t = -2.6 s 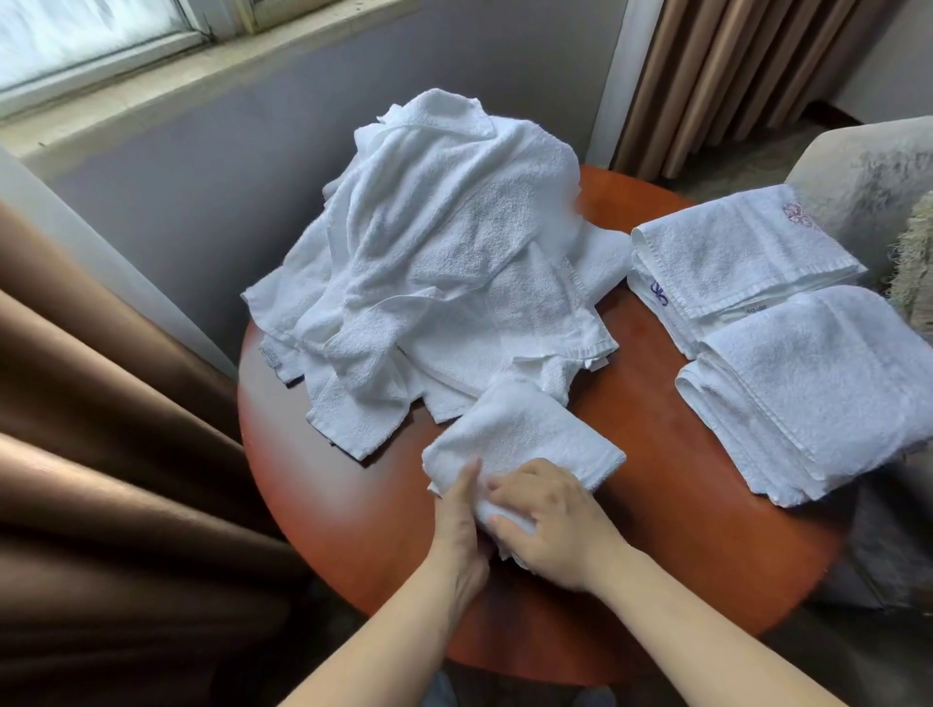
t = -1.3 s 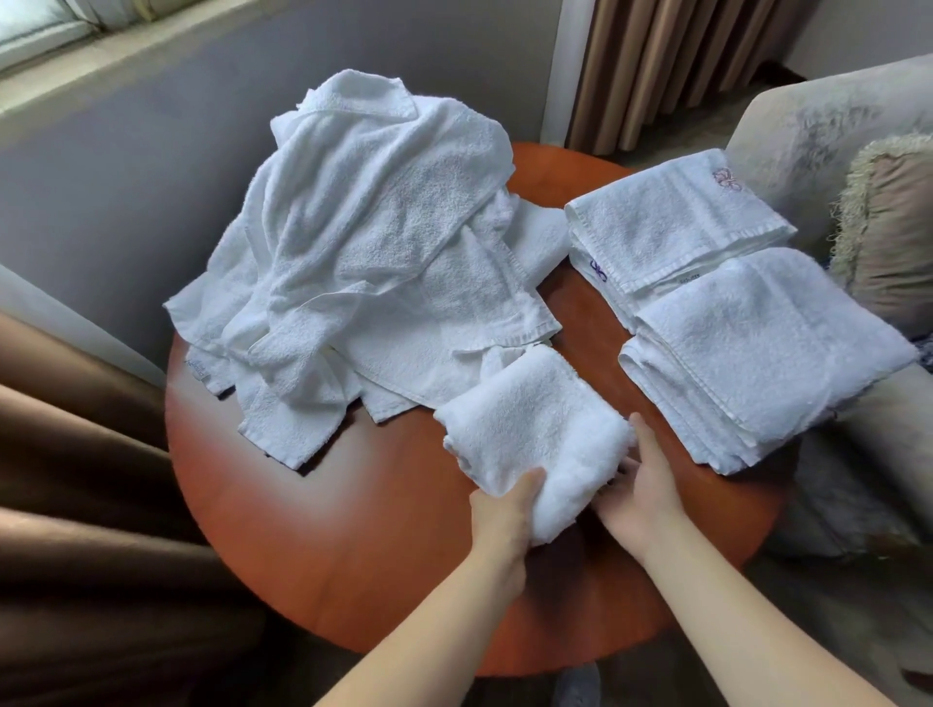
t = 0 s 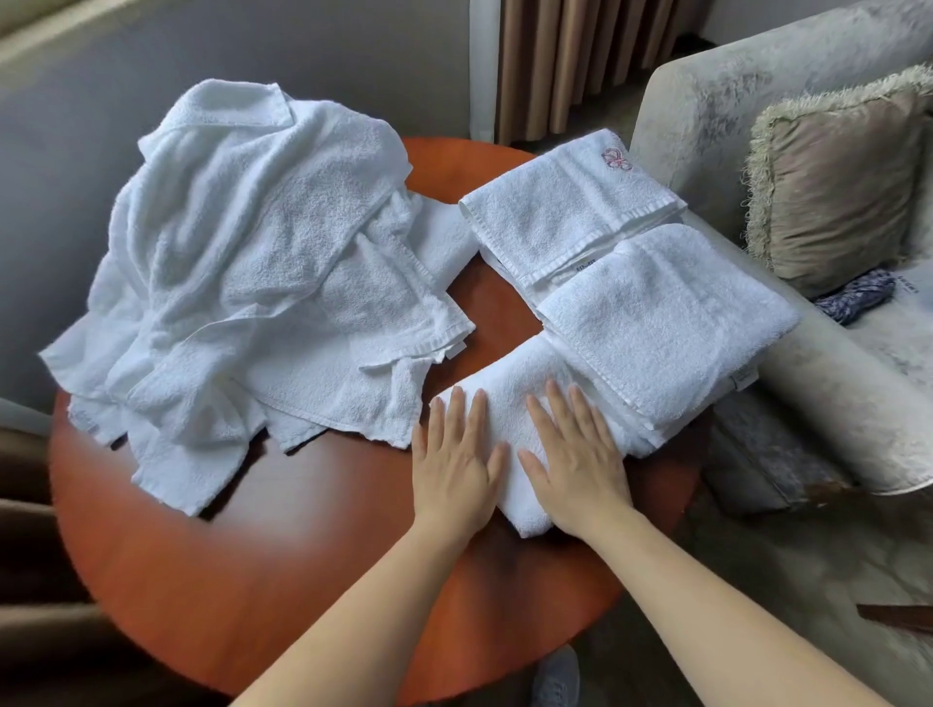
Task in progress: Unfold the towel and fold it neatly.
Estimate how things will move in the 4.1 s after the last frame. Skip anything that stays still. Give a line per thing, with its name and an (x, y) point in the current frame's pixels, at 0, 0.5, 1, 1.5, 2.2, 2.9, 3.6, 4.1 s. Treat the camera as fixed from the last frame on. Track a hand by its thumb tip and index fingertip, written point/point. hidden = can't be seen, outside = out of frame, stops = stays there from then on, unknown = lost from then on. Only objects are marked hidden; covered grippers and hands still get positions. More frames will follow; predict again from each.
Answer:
small folded white towel: (520, 434) (528, 417) stops
white towel with red logo: (251, 233) (251, 233) (251, 233) (251, 233) (247, 224) (298, 287) (303, 291) (353, 293)
left hand: (504, 442)/(478, 391) (520, 447)/(491, 411) (467, 400)/(448, 373) (322, 385)/(317, 372) (205, 306)/(156, 249) (229, 262)/(208, 223) (248, 193)/(253, 204) (292, 209)/(304, 174)
right hand: (524, 451)/(538, 411) (524, 441)/(539, 408) (501, 390)/(499, 376) (360, 372)/(364, 354) (261, 283)/(271, 283) (315, 265)/(319, 266) (360, 223)/(322, 196) (399, 193)/(366, 189)

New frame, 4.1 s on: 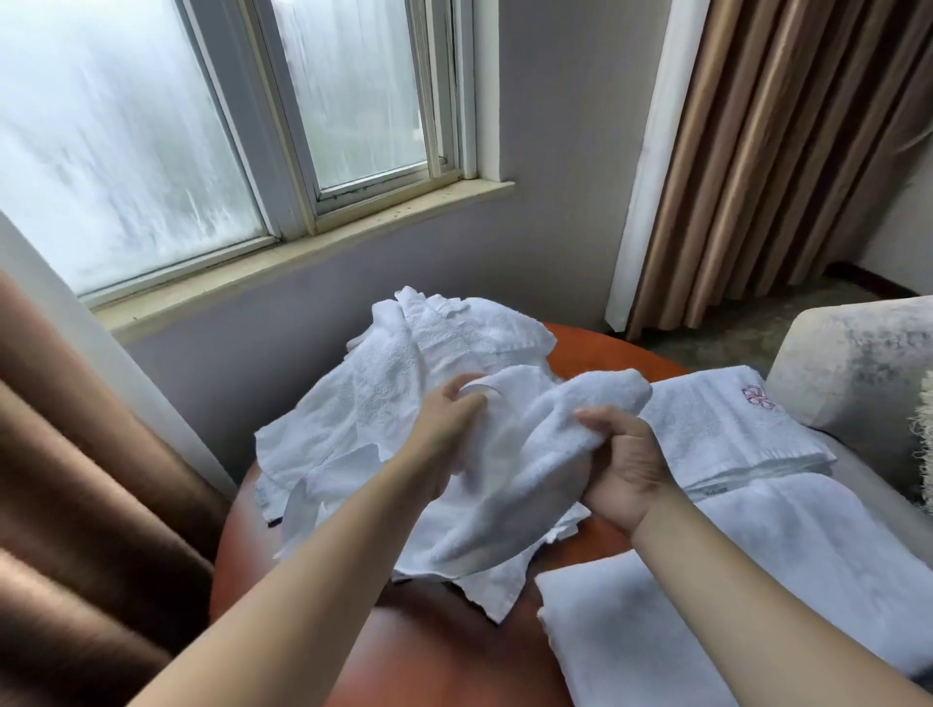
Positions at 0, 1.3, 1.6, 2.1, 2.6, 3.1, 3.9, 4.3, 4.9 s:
white towel with red logo: (503, 466) (470, 489) (446, 509) (459, 510) (466, 491) (485, 482) (488, 493) (474, 524) (471, 490)
left hand: (486, 403)/(499, 378) (473, 371)/(459, 415) (455, 367)/(481, 413) (481, 396)/(493, 405) (441, 446)/(454, 416) (414, 461)/(413, 437) (429, 482)/(424, 479) (444, 480)/(451, 480) (380, 505)/(371, 504)
right hand: (568, 413)/(544, 404) (514, 359)/(519, 400) (476, 376)/(455, 380) (470, 357)/(483, 372) (482, 364)/(491, 381) (613, 347)/(617, 316) (629, 371)/(624, 364) (558, 445)/(543, 385) (529, 427)/(515, 435)

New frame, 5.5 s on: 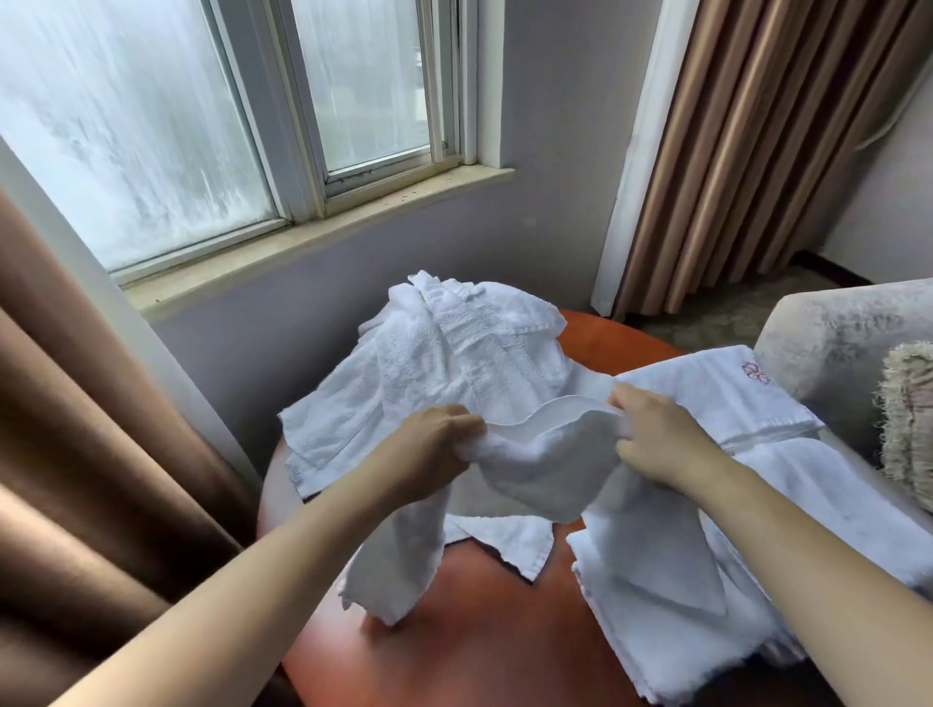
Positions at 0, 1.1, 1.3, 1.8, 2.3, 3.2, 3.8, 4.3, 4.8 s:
white towel with red logo: (547, 466) (532, 448) (536, 444) (488, 487) (508, 464) (536, 459) (542, 443) (538, 447) (526, 461)
left hand: (461, 454)/(468, 454) (423, 468)/(421, 467) (395, 441)/(399, 442) (452, 418)/(443, 409) (390, 436)/(376, 427) (392, 444)/(373, 441) (377, 432)/(339, 436) (363, 391)/(320, 411) (383, 379)/(375, 359)
right hand: (626, 441)/(611, 423) (566, 375)/(559, 380) (569, 368)/(561, 373) (454, 436)/(470, 419) (488, 401)/(510, 396) (516, 382)/(526, 375) (533, 364)/(547, 361) (536, 387)/(558, 378) (514, 411)/(541, 399)

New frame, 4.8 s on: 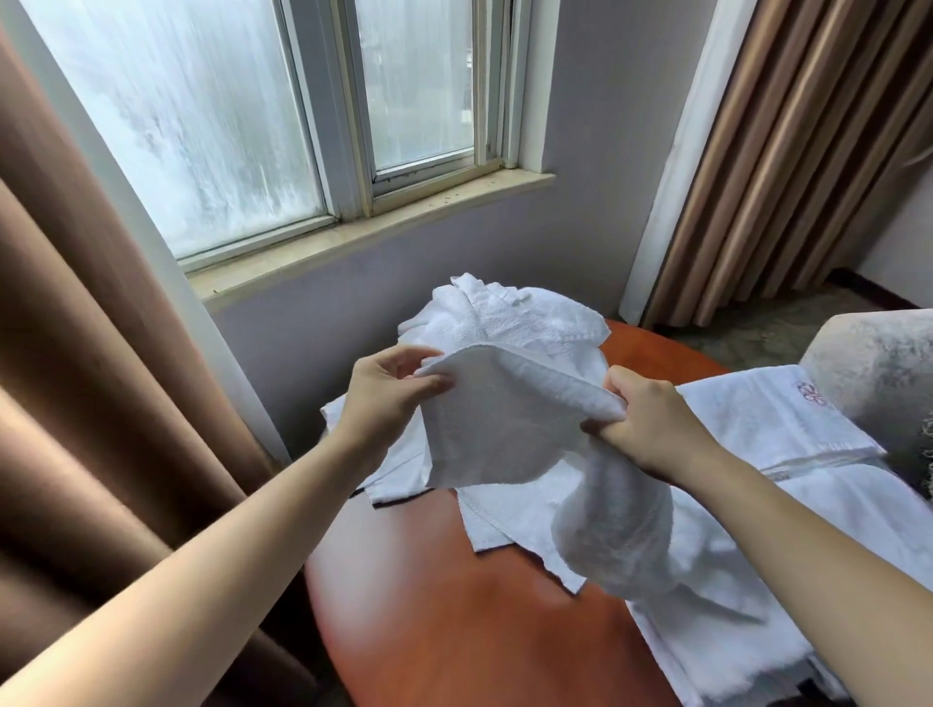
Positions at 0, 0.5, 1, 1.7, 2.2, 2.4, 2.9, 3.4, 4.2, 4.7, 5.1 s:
white towel with red logo: (598, 474) (600, 474) (539, 493) (539, 503) (517, 462) (517, 457) (519, 553) (517, 506) (497, 528) (517, 544) (501, 536)
left hand: (453, 382)/(450, 363) (444, 393)/(428, 383) (397, 368)/(393, 362) (555, 447)/(522, 430) (474, 393)/(442, 391) (443, 397)/(417, 393) (549, 492)/(541, 437) (512, 462)/(505, 446) (528, 471)/(514, 433) (551, 438)/(544, 444) (550, 428)/(545, 439)
right hand: (580, 422)/(612, 412) (594, 431)/(621, 420) (596, 528)/(600, 507) (532, 433)/(551, 436) (565, 486)/(587, 477) (599, 476)/(615, 471) (528, 464)/(524, 448) (589, 460)/(568, 449) (597, 438)/(580, 431) (569, 445)/(580, 440) (573, 439)/(587, 438)

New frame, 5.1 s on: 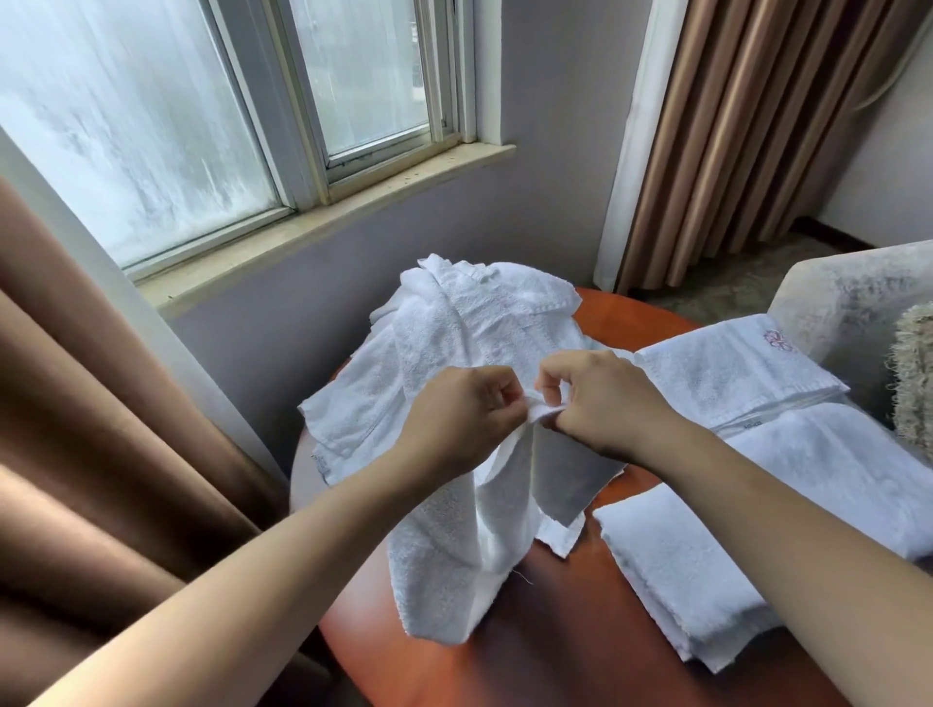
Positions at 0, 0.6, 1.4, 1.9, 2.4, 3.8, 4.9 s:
white towel with red logo: (481, 510) (479, 521) (507, 535) (500, 531) (501, 535) (503, 497) (483, 493)
left hand: (521, 399)/(516, 410) (492, 394)/(485, 406) (559, 389)/(526, 433) (526, 379)/(538, 419) (539, 392)/(550, 430) (510, 378)/(476, 368) (475, 383)/(489, 368)
right hand: (545, 407)/(557, 405) (562, 414)/(583, 403) (551, 389)/(554, 372) (547, 363)/(549, 365) (547, 394)/(547, 402) (574, 350)/(587, 371) (501, 366)/(524, 374)

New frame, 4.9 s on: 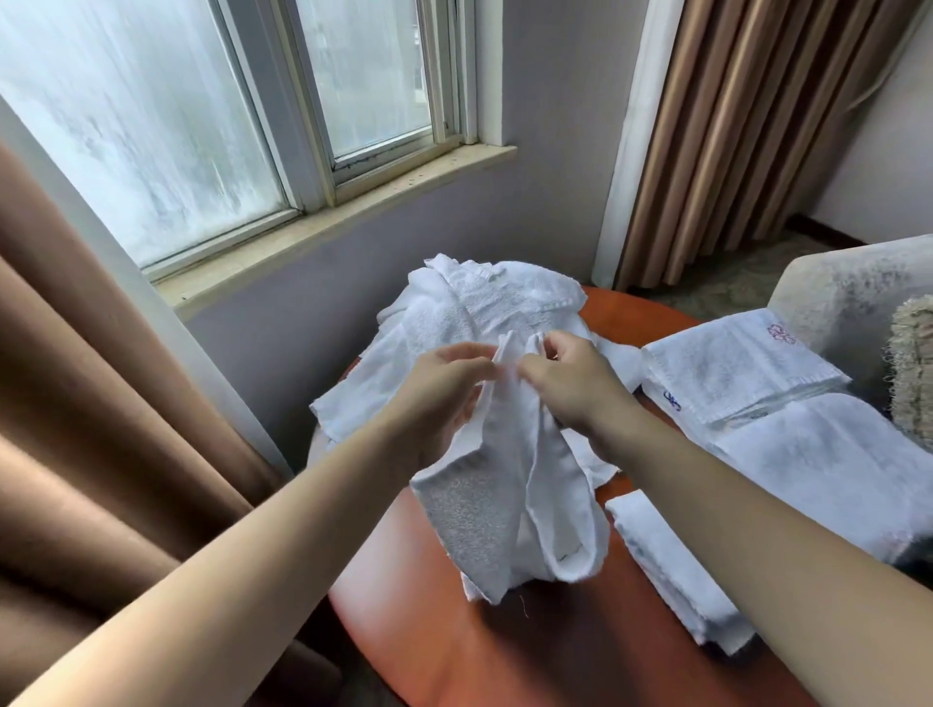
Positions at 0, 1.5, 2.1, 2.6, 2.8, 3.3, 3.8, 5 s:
white towel with red logo: (510, 481) (516, 431) (533, 482) (527, 513) (527, 517) stops
left hand: (499, 376)/(513, 360) (448, 346)/(459, 322) (450, 356)/(446, 345) (461, 411)/(453, 384) (464, 400)/(457, 378) (468, 453)/(439, 460) (522, 648)/(495, 587) (479, 598)/(474, 589)
right hand: (524, 358)/(549, 365) (587, 346)/(589, 340) (579, 358)/(564, 362) (562, 387)/(575, 383) (554, 400)/(577, 390) (570, 466)/(586, 474) (571, 561)/(596, 574) (588, 600)/(586, 584)

